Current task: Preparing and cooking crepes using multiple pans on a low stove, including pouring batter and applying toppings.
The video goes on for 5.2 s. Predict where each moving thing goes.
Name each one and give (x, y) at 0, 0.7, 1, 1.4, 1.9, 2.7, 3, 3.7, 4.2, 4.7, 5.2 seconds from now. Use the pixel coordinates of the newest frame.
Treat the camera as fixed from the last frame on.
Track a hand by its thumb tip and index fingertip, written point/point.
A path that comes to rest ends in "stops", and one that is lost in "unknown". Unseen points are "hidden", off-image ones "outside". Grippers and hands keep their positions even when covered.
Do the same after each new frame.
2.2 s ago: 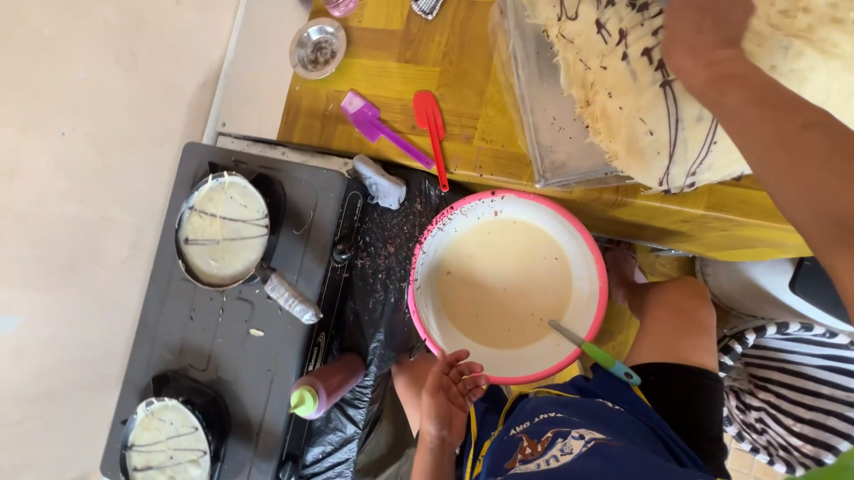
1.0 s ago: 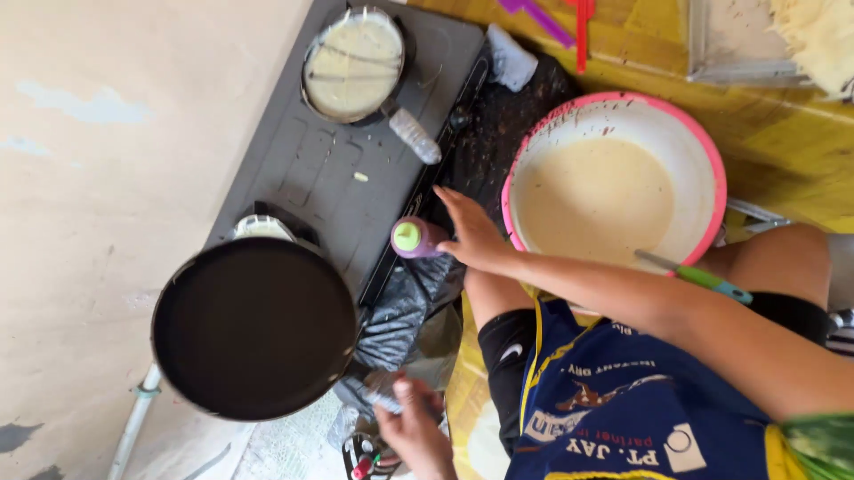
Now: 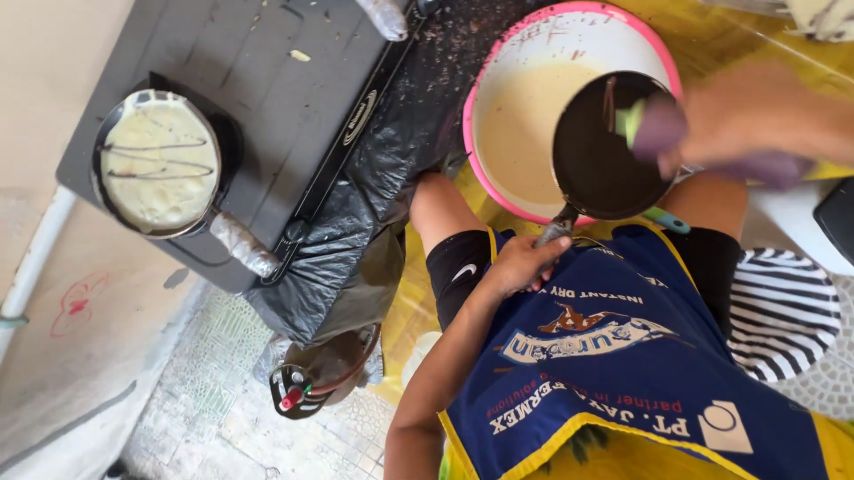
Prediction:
black frying pan with wrapped handle: (617, 145) (415, 86) (290, 128) (456, 101) (510, 118) (540, 90) (521, 86) (572, 38) (620, 119) (602, 108) (623, 114)
purple squeeze bottle with green cap: (714, 144) (602, 51) (489, 85) (365, 123) stops
ladle with green handle: (660, 217) (660, 217) (660, 201) (660, 179) (659, 148) (678, 108) (710, 59) (719, 79) (745, 93) (809, 68) (853, 44)
left hand: (565, 240)/(548, 267) (466, 237)/(468, 253) (437, 273)/(425, 280) (472, 245)/(460, 263) (486, 221)/(477, 245) (493, 165)/(495, 195) (473, 170)/(483, 200) (531, 160)/(544, 186) (560, 190)/(546, 223) (540, 204)/(531, 226) (548, 208)/(542, 231)
right hand: (666, 170)/(702, 124) (586, 68)/outside (398, 138)/(387, 97) (558, 171)/(567, 161) (702, 160)/(707, 164) (727, 144)/(726, 116) (748, 126)/(745, 85) (747, 158)/(748, 108) (737, 167)/(749, 131) (764, 159)/(788, 129) (766, 156)/(790, 120)

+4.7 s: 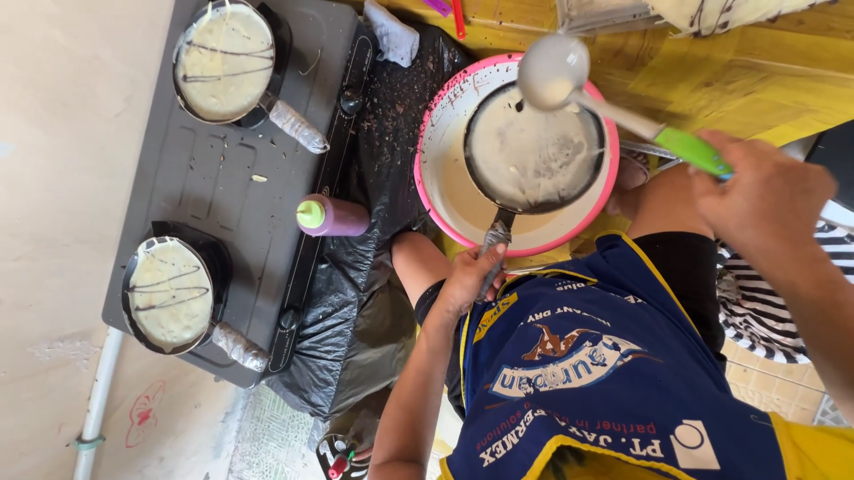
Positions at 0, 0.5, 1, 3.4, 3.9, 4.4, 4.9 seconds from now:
black frying pan with wrapped handle: (535, 147) (555, 147) (501, 151) (481, 174) (528, 173) (115, 360) (157, 297)
black frying pan with wrapped handle: (169, 293) (169, 293) (169, 293) (169, 293) (188, 290) (142, 270) (488, 121)
ladle with green handle: (624, 117) (623, 108) (614, 157) (613, 207) stops
left hand: (501, 245)/(502, 266) (508, 248)/(511, 269) (462, 242)/(443, 254) (477, 237)/(471, 246) (446, 241)/(446, 241) (250, 311)/(273, 311) (226, 369)/(247, 338)
right hand: (702, 160)/(715, 127) (698, 159)/(708, 122) (664, 200)/(674, 178) unknown

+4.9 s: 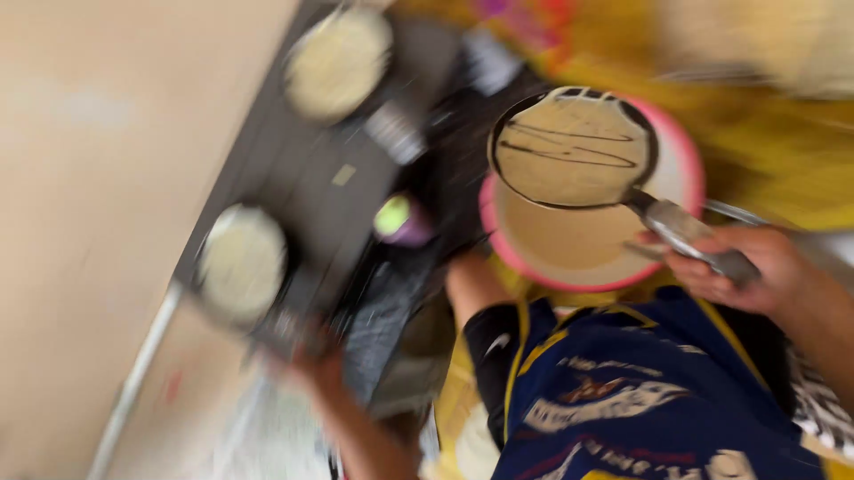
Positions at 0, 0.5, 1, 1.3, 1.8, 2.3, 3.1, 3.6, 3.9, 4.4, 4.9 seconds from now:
black frying pan with wrapped handle: (242, 264) (267, 247) stops
black frying pan with wrapped handle: (572, 149) (524, 124) (480, 101) (455, 88) (298, 313) (520, 221) (608, 186) (278, 280) (404, 222) (545, 195) (546, 173)
purple squeeze bottle with green cap: (403, 221) (403, 221) (403, 221) (403, 221) (427, 202) (617, 191) (770, 220) (418, 214) stops
ladle with green handle: (646, 251) (646, 251) (646, 251) (646, 251) (646, 251) (646, 251) (646, 251) (646, 251) (646, 251) (669, 208) (701, 188)
right hand: (706, 242)/(649, 239) outside unknown

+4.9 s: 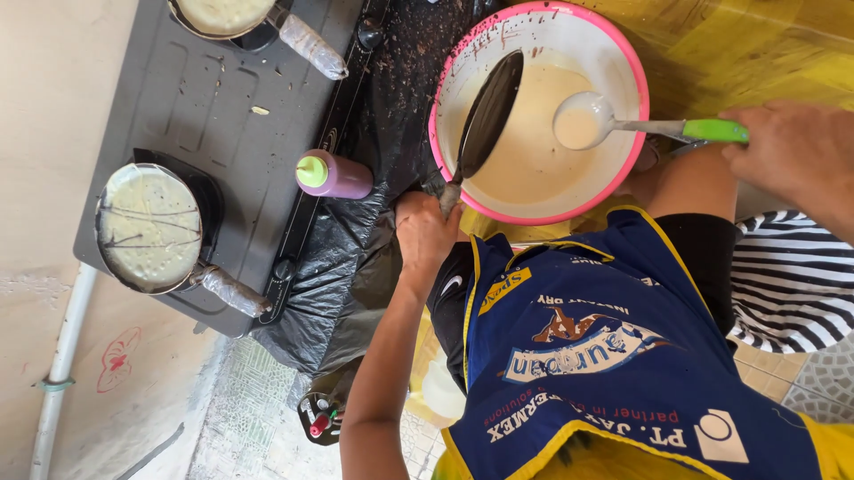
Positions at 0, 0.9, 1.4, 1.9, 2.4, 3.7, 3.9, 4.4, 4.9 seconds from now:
black frying pan with wrapped handle: (490, 116) (487, 114) (511, 48) (572, 136) (591, 106) (529, 98) (538, 95) (558, 88) (553, 107)
ladle with green handle: (649, 127) (597, 66) (610, 96) (634, 113) (705, 55) (603, 167) (592, 176) (626, 199) (626, 199)
left hand: (460, 207)/(436, 218) (457, 210)/(472, 227) (525, 195)/(522, 197) (536, 198)/(522, 226) (565, 245)/(561, 242) (460, 198)/(444, 207) (469, 199)/(445, 208) (468, 204)/(451, 200) (481, 203)/(464, 209)
right hand: (735, 146)/(738, 117) (704, 102)/(689, 68) (749, 151)/(730, 109) (726, 153)/(732, 118) (805, 136)/(802, 84) (639, 192)/(630, 178) (618, 204)/(617, 198) (656, 196)/(652, 196) (694, 188)/(694, 202)

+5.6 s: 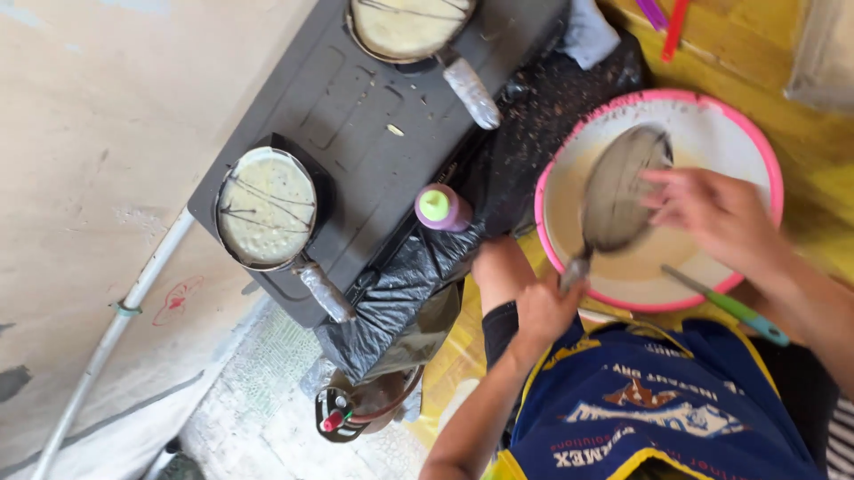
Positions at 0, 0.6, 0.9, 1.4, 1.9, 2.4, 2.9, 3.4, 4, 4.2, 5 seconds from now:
black frying pan with wrapped handle: (626, 189) (474, 43) (392, 6) outside (419, 17) stops
black frying pan with wrapped handle: (410, 19) outside outside outside outside outside (282, 254) (455, 213) (708, 245) (706, 234) (247, 206)
purple squeeze bottle with green cap: (443, 208) (443, 208) (443, 208) (443, 208) (443, 208) (443, 208) (452, 218) (596, 171) (832, 284) (839, 273) (481, 191)
left hand: (584, 284)/(563, 287) (498, 149)/(508, 167) (431, 80)/(444, 95) (406, 83)/(445, 86) (496, 250)/(530, 273) (702, 245)/(674, 204) (401, 361)/(407, 359) (480, 340)/(470, 346) (643, 334)/(622, 337) (642, 328)/(624, 329) (439, 350)/(424, 339)
right hand: (676, 185)/(653, 174) (486, 35)/(469, 48) (787, 120)/(728, 111) outside outside outside/(806, 137) (468, 245)/(477, 183) (566, 184)/(610, 137) (761, 291)/(810, 264) (774, 288)/(825, 258) (470, 218)/(477, 169)

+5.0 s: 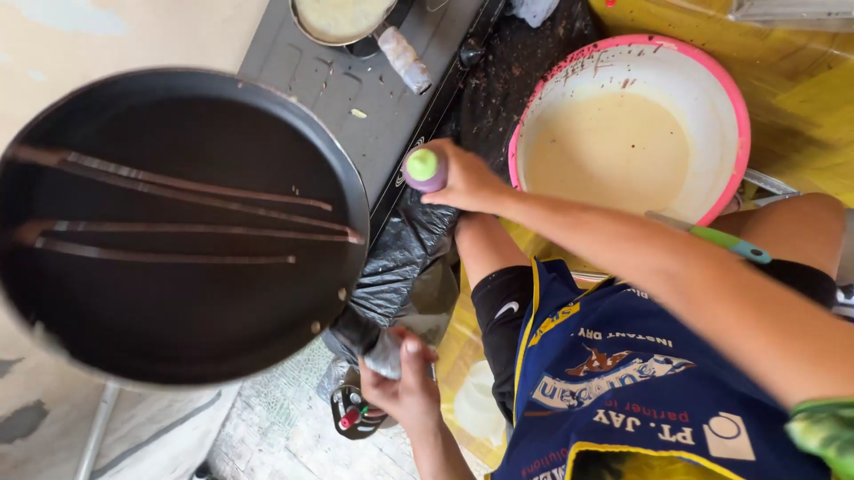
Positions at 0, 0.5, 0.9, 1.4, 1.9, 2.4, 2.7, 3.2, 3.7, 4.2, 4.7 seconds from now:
black frying pan with wrapped handle: (183, 227) (550, 141) (565, 147) (577, 136) (557, 119) (559, 70) (613, 64) (673, 140) (707, 101) (713, 75) (727, 74)
ladle with green handle: (703, 233) (687, 208) (726, 160) (716, 154) (746, 85) (725, 104) (726, 107) (779, 131) outside (836, 85) outside
left hand: (411, 337)/(396, 328) (537, 271)/(526, 284) (530, 243)/(518, 260) (529, 207)/(522, 230) (513, 196)/(522, 223) (566, 218)/(567, 221) (570, 186)/(578, 208) (611, 215)/(589, 241) (647, 259)/(643, 255) (635, 240)/(629, 236) (634, 241)/(627, 238)
right hand: (432, 200)/(429, 149) (716, 234)/(729, 224) (786, 176)/(792, 180) (804, 191)/(812, 160) (826, 144)/(819, 103) outside/(850, 130) (839, 172)/(831, 127) (841, 185)/outside outside outside outside

